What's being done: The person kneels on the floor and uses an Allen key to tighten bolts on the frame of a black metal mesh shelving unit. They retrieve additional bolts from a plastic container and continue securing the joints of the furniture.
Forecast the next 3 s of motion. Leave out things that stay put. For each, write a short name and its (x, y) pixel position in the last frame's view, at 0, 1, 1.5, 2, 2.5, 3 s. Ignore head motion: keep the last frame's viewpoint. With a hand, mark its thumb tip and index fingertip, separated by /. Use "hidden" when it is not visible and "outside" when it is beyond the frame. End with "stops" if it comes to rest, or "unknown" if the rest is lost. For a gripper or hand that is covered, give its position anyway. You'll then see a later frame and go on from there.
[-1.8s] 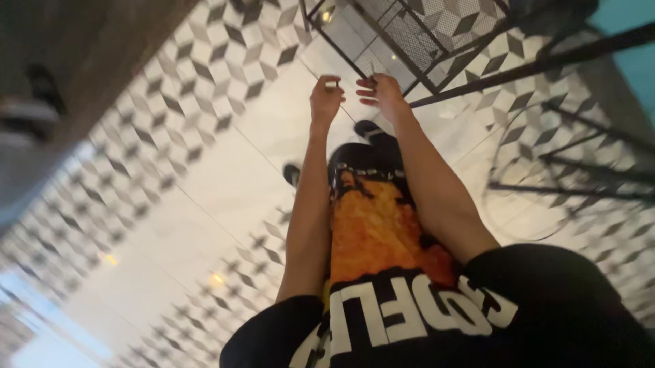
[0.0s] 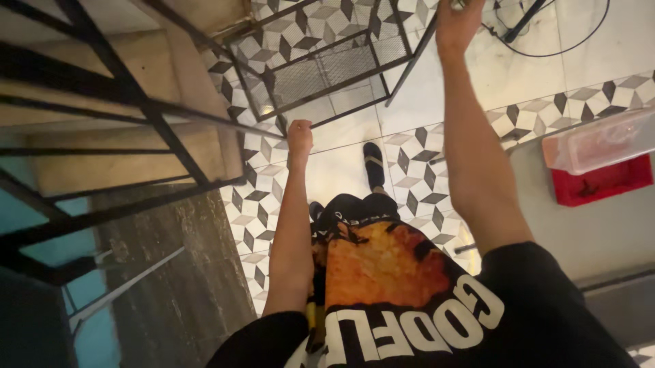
black metal mesh shelving unit: (319, 70) (309, 89) (296, 98) (298, 93) (305, 97) (321, 76)
silver Allen key: hidden (341, 118) (317, 146) (286, 110) (297, 116) hidden
left hand: (306, 121)/(311, 122) (238, 114)/(222, 109) (247, 101)/(247, 105) (243, 103)/(246, 112) (252, 93)/(256, 107) (351, 93)/(349, 99)

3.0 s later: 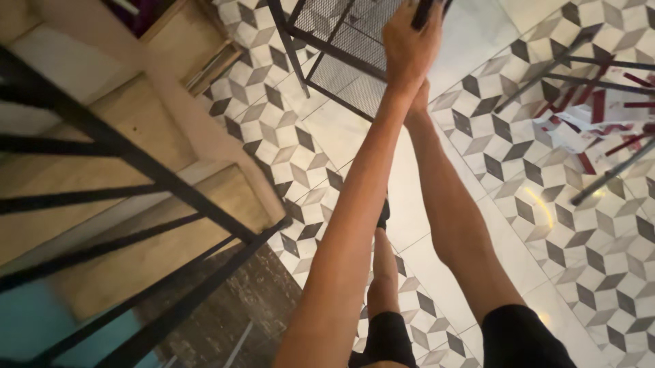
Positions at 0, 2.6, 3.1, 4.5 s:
black metal mesh shelving unit: (348, 43) (363, 77) (360, 73) (369, 63)
left hand: (436, 6)/(430, 23) (419, 51)/(418, 57) (413, 49)/(423, 60) (410, 50)/(433, 51)
right hand: (407, 71)/(401, 64) (430, 87)/(435, 87) (409, 76)/(422, 77) (422, 94)/(437, 95)

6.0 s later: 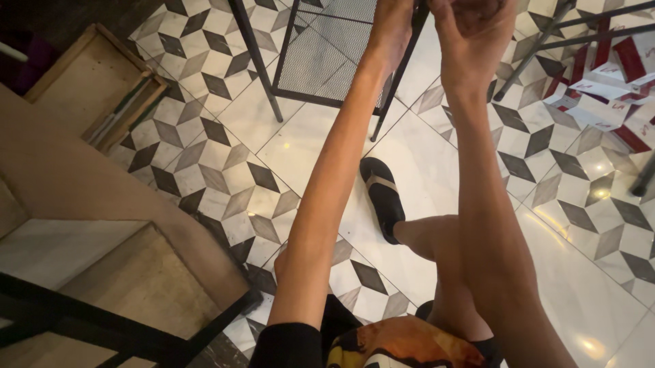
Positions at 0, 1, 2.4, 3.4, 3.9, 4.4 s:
black metal mesh shelving unit: (327, 53) (331, 41) (327, 37) (332, 38) stops

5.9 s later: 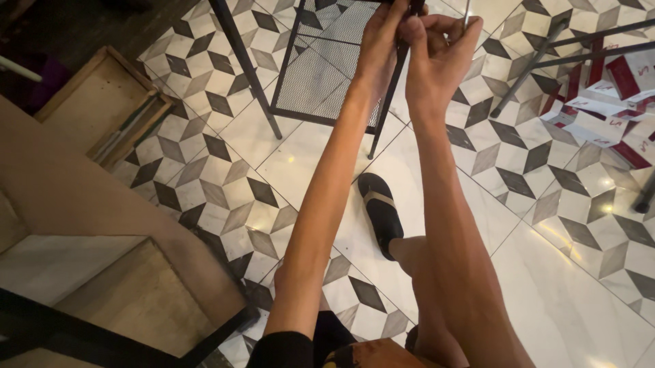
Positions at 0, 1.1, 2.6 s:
silver Allen key: (467, 12) (420, 5) (405, 11)
left hand: outside/(419, 10) (403, 21)/outside (385, 4)/(419, 6)
right hand: (415, 20)/(448, 13) (400, 27)/(429, 20) (409, 19)/(421, 19)

